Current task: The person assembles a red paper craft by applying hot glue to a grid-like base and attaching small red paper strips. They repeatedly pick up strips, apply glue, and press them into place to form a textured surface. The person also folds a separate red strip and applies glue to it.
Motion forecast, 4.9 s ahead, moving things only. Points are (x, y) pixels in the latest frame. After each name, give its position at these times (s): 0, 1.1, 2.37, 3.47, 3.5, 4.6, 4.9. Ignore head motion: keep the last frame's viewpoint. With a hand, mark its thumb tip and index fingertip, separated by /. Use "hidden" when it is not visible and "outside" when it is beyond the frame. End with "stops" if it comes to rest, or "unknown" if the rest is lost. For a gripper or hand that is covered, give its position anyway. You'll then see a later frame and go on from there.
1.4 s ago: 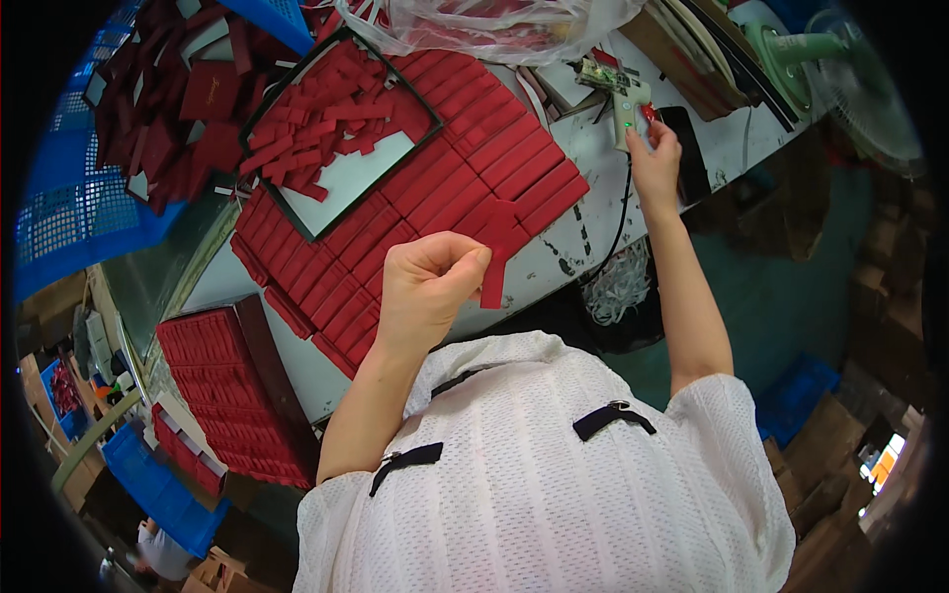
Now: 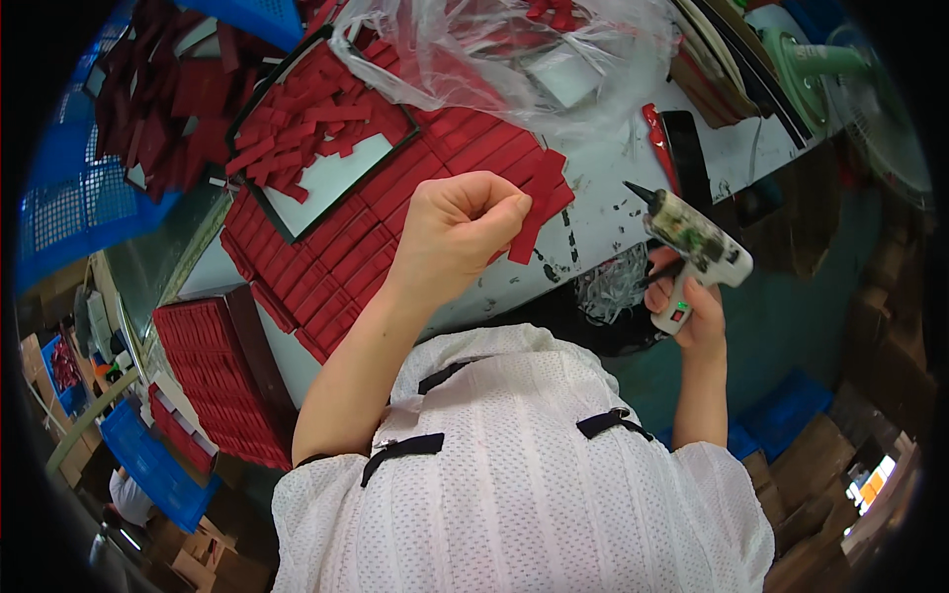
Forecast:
white hot glue gun: (706, 254) (670, 305) (668, 300) (609, 86) stops
folded red strip: (535, 211) (536, 258) (528, 264) (478, 249) (478, 251) (522, 307) (525, 314)
left hand: (523, 200)/(525, 218) (521, 256)/(527, 267) (511, 259)/(516, 271) (461, 244)/(468, 251) (461, 246)/(469, 253) (502, 312)/(512, 322) (506, 317)/(515, 326)
right hand: (692, 276)/(657, 246) (641, 352)/(635, 298) (644, 344)/(643, 304) (605, 112)/(616, 105) (604, 127)/(611, 116) (526, 308)/(534, 302) (528, 309)/(535, 309)

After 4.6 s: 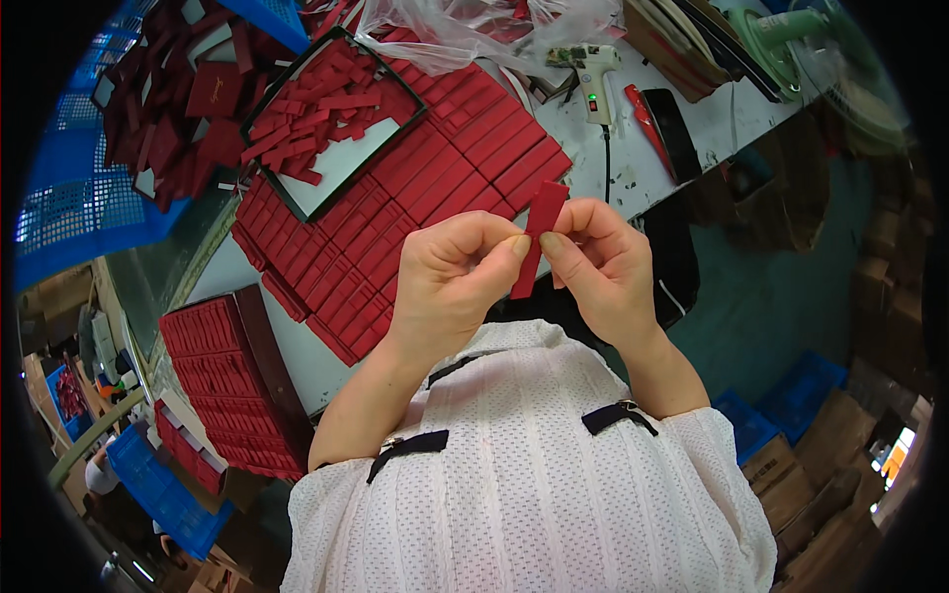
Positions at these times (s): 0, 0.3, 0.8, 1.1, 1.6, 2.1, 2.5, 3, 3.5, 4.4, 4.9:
folded red strip: (537, 239) (541, 247) (542, 249) (538, 247) (544, 254) (534, 256) (548, 264) (542, 297) (575, 209) (395, 135) (415, 116)
left hand: (519, 241)/(529, 251) (523, 248)/(532, 257) (525, 250)/(533, 258) (520, 244)/(533, 253) (527, 251)/(540, 261) (516, 253)/(530, 254) (526, 252)/(538, 268) (513, 270)/(531, 283) (488, 267)/(505, 258) (422, 319)/(429, 327) (448, 269)/(459, 285)
right hand: (540, 242)/(547, 237) (543, 244)/(549, 243) (557, 245)/(554, 238) (619, 237)/(608, 232) (554, 251)/(556, 240) (797, 234)/(798, 225) (654, 240)/(641, 237) (565, 275)/(553, 246) (596, 231)/(583, 244) (410, 154)/(404, 155) (423, 126)/(425, 126)

